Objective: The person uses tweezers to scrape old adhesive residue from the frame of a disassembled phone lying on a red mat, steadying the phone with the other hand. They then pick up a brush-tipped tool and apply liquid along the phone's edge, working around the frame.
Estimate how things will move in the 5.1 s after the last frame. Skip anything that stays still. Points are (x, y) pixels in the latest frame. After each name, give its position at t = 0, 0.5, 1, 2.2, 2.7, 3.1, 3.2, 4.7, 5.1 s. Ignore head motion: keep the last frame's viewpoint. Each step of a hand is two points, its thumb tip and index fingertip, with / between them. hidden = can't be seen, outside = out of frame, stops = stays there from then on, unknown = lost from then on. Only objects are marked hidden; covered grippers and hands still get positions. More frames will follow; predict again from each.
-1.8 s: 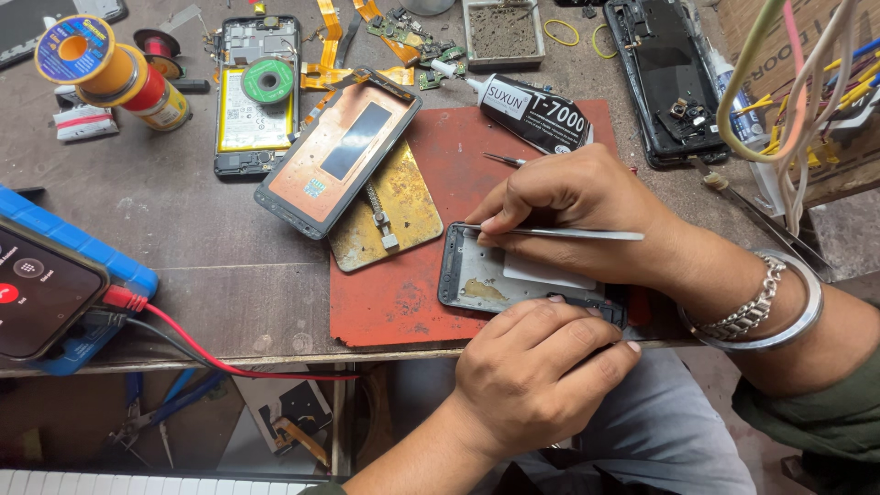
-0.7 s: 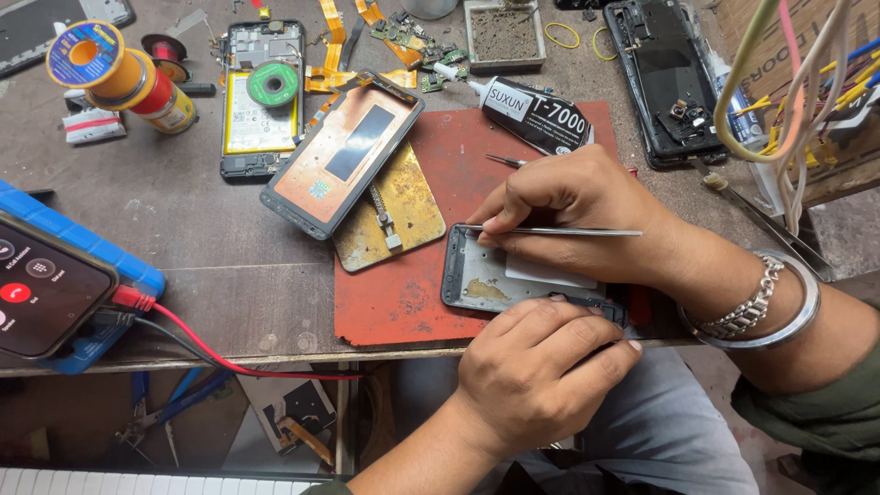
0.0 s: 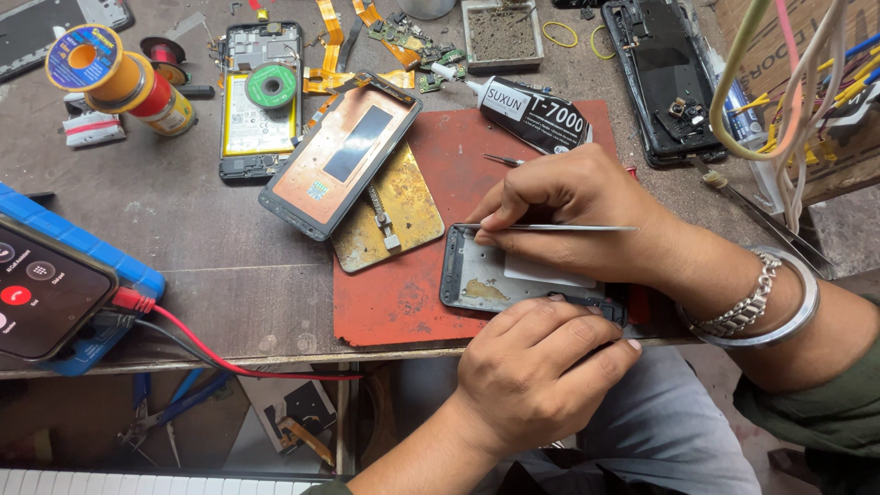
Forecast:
silver tweezers: (550, 228) (553, 227) (553, 231) (551, 240) (556, 223) (598, 194) (600, 190) (557, 261) (555, 261)
right hand: (498, 243)/(503, 229) (493, 243)/(501, 229) (494, 244)/(502, 228) (496, 248)/(503, 232) (493, 245)/(503, 232) (536, 193)/(537, 187) (541, 188)/(543, 187) (505, 284)/(497, 261) (503, 287)/(499, 268)

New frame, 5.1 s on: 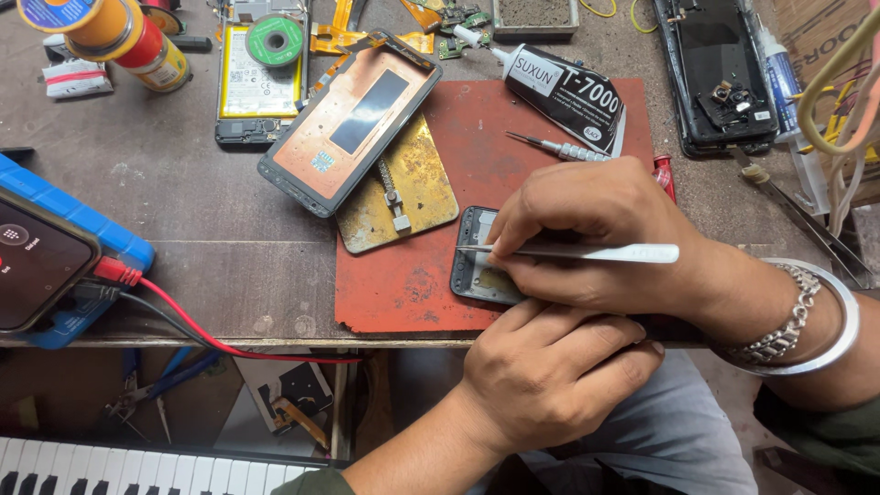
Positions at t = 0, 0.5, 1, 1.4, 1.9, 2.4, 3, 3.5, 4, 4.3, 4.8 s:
silver tweezers: (572, 252) (569, 234) (562, 261) (567, 238) (576, 223) (563, 235) (604, 215) (561, 199) (743, 255) outside (750, 258)
left hand: (625, 362)/(642, 355) (626, 363)/(643, 353) (632, 362)/(648, 350) (625, 362)/(646, 352) (623, 360)/(647, 349) (628, 364)/(647, 347) (627, 361)/(647, 344) (621, 359)/(640, 342) (622, 340)/(633, 335) (604, 339)/(634, 327) (603, 329)/(626, 324)
right hand: (514, 276)/(511, 256) (508, 258)/(509, 239) (509, 291)/(511, 271) (508, 262)/(514, 245) (502, 237)/(515, 221) (503, 244)/(507, 229) (523, 205)/(538, 191) (499, 194)/(496, 177) (624, 192)/(620, 202) (776, 373)/(721, 329) (724, 279)/(746, 257)

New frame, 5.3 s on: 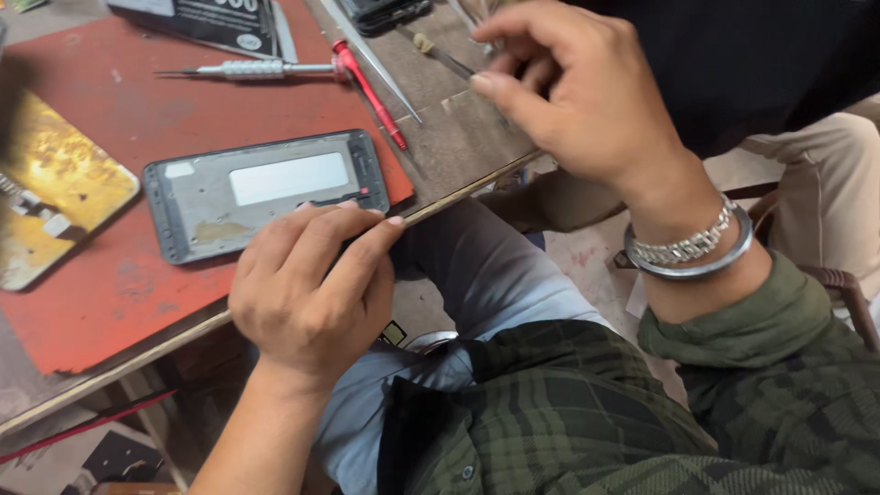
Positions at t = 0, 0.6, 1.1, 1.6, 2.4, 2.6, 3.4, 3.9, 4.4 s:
metal tool with tape-wrapped tip: (461, 69) (461, 69) (482, 82) (480, 95) (490, 199) (549, 113) (435, 134) outside (112, 109)
left hand: (378, 226)/(395, 215) (373, 232)/(389, 223) (383, 237)/(398, 225) (396, 238)/(406, 223) (389, 243)/(401, 221) (391, 240)/(399, 222) (406, 239)/(414, 224) (422, 240)/(426, 226) (423, 257)/(427, 234)
right hand: (481, 82)/(484, 38) (494, 111)/(488, 69) (509, 96)/(507, 72) (497, 111)/(491, 87) (482, 241)/(475, 178) (509, 120)/(519, 105) (436, 141)/(425, 118) (91, 79)/(11, 52) (234, 164)/(199, 148)

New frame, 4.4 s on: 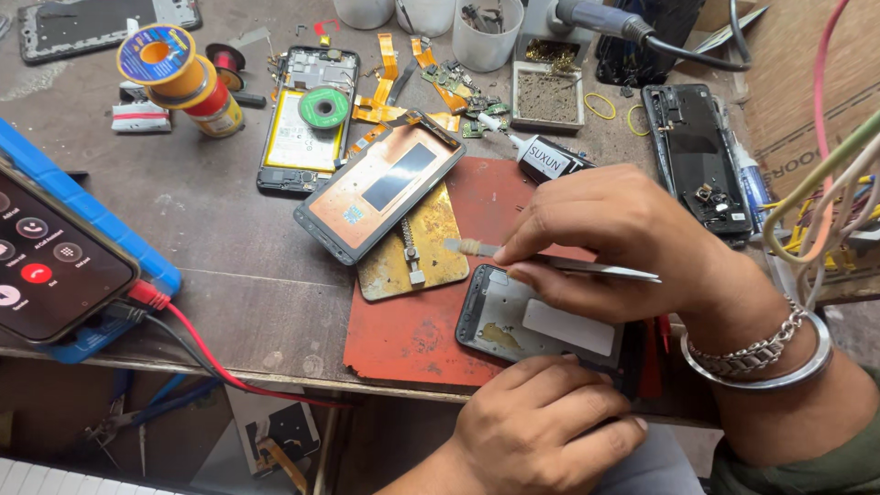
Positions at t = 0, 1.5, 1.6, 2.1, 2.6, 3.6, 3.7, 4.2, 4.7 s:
metal tool with tape-wrapped tip: (554, 261) (530, 187) (529, 202) (530, 201) (523, 198) (514, 205) (515, 197) (512, 207) (510, 208)
right hand: (521, 279)/(512, 261) (542, 201)/(539, 176) (543, 214)/(540, 186) (533, 219)/(505, 192) (510, 213)/(500, 190) (516, 213)/(492, 198) (510, 205)/(492, 190) (510, 215)/(491, 199) (512, 215)/(490, 199)

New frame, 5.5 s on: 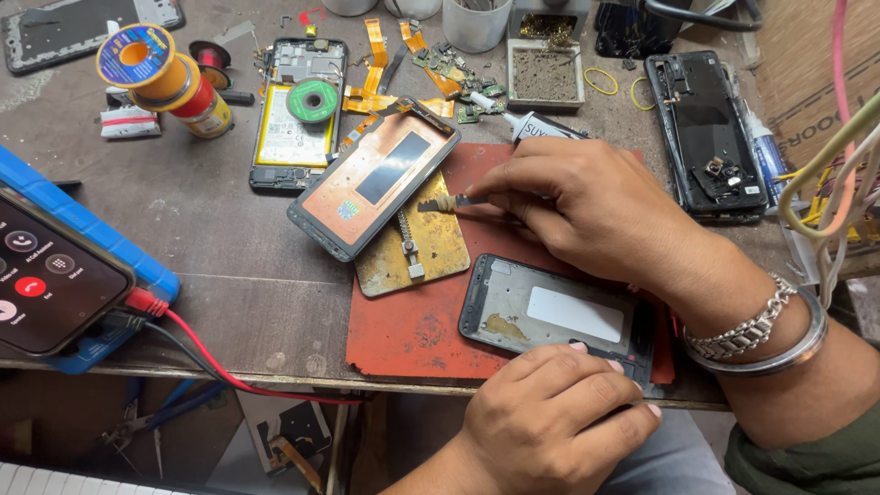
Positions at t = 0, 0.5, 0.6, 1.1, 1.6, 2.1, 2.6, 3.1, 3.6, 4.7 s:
metal tool with tape-wrapped tip: (505, 198) (511, 192) (512, 193) (518, 191) (522, 188) (524, 187) (525, 187) (526, 190) (525, 196) (525, 199)
right hand: (505, 204)/(484, 194) (515, 199)/(493, 187) (515, 202)/(493, 188) (523, 200)/(499, 189) (521, 201)/(502, 189) (527, 196)/(506, 182) (526, 196)/(506, 181) (533, 196)/(509, 183) (532, 196)/(508, 188) (533, 204)/(508, 195)

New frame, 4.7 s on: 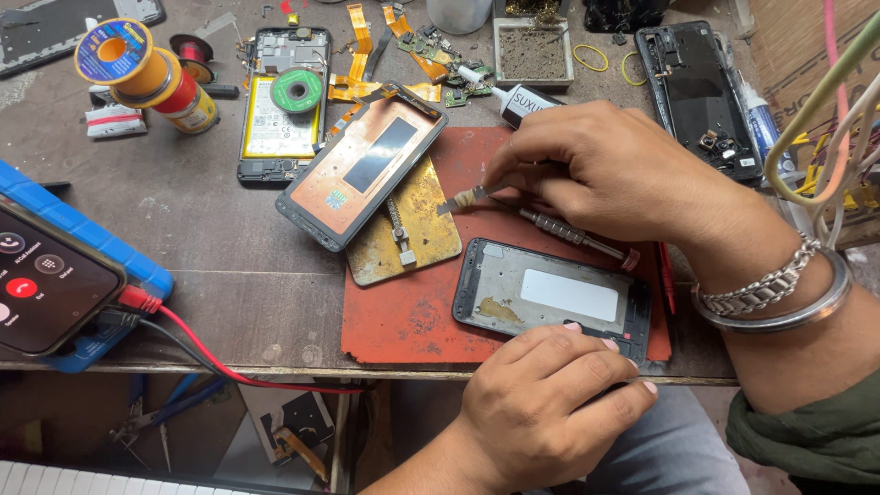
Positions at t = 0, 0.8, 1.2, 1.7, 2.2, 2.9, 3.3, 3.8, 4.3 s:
metal tool with tape-wrapped tip: (518, 183) (520, 195) (519, 197) (520, 198) (517, 191) (508, 175) (506, 188) (503, 186) (499, 181)
right hand: (526, 187)/(500, 179) (540, 195)/(502, 188) (542, 197)/(501, 191) (541, 195)/(502, 188) (532, 188)/(501, 182) (520, 184)/(492, 177) (516, 189)/(485, 185) (505, 194)/(483, 184) (501, 195)/(475, 183)

